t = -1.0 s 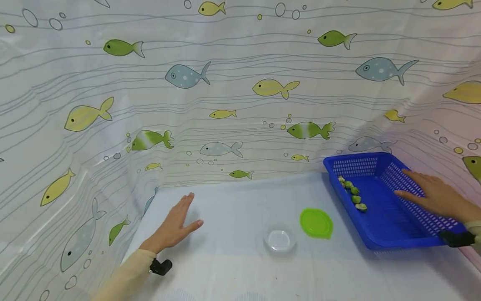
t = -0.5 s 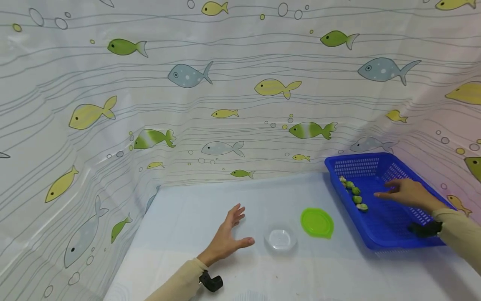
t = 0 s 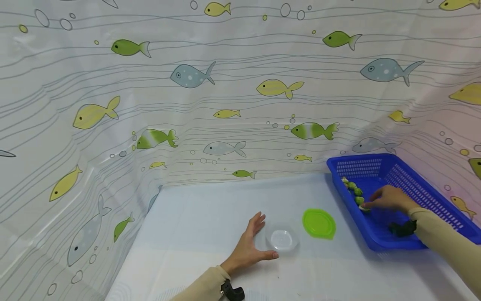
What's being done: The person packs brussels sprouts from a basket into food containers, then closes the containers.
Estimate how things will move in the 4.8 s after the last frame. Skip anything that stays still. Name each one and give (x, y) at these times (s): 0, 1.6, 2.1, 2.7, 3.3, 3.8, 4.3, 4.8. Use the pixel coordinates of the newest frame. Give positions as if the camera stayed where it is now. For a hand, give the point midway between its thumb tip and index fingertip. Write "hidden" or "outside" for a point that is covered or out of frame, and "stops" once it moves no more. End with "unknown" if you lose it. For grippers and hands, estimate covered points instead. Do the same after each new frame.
pale green brussels sprout: (365, 208) hidden (363, 205) (362, 197) (358, 186) (343, 181) (323, 182) (302, 192)

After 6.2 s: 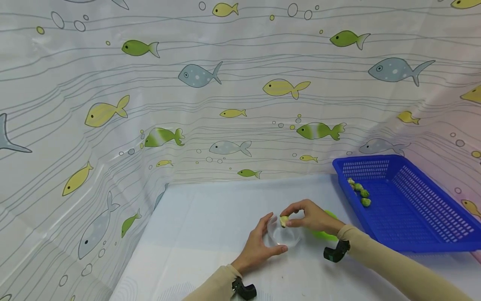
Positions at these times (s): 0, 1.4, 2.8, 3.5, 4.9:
pale green brussels sprout: (284, 221) (276, 231) stops
right hand: (279, 222) (272, 232) (273, 232) (315, 192) (366, 198)

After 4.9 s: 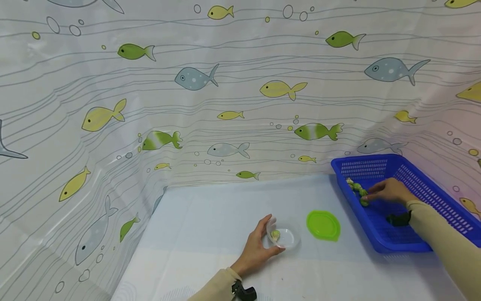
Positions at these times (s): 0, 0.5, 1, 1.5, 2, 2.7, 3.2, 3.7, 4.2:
green brussels sprout: (365, 201) (364, 201) (365, 202) (366, 203) (366, 195) (351, 182) (330, 185) (309, 202) (292, 218)
right hand: (364, 198) (364, 201) (364, 203) (364, 203) (363, 195) (350, 182) (329, 186) (306, 202) (289, 219)

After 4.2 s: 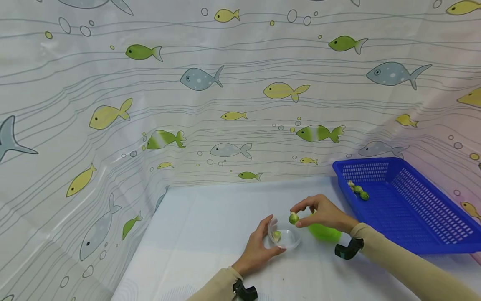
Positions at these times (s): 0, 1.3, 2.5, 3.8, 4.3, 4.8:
green brussels sprout: (294, 218) (284, 236) stops
right hand: (290, 219) (280, 238) (280, 240) (344, 180) (366, 189) (364, 195)

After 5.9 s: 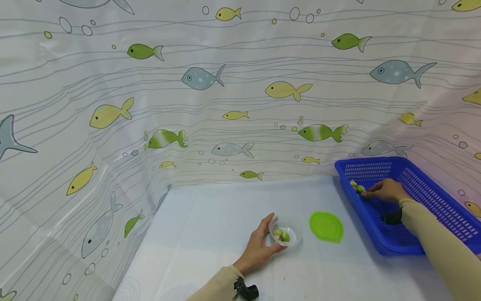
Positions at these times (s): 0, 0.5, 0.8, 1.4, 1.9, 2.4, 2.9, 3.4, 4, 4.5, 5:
green brussels sprout: (365, 195) (367, 195) (368, 196) (365, 188) (355, 175) (336, 176) (311, 192) (300, 206) (290, 221) (287, 226) (286, 228)
right hand: (364, 195) (365, 195) (365, 196) (361, 185) (353, 173) (333, 175) (308, 192) (297, 206) (286, 220) (282, 227) (282, 229)

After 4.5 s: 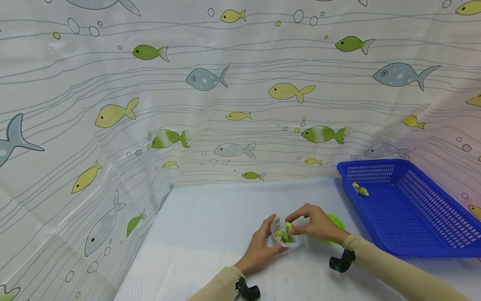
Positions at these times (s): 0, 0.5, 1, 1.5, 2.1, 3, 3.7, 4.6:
right hand: (284, 228) (284, 230) (284, 229) (283, 230) (281, 229) (288, 224) (325, 187) (361, 188)

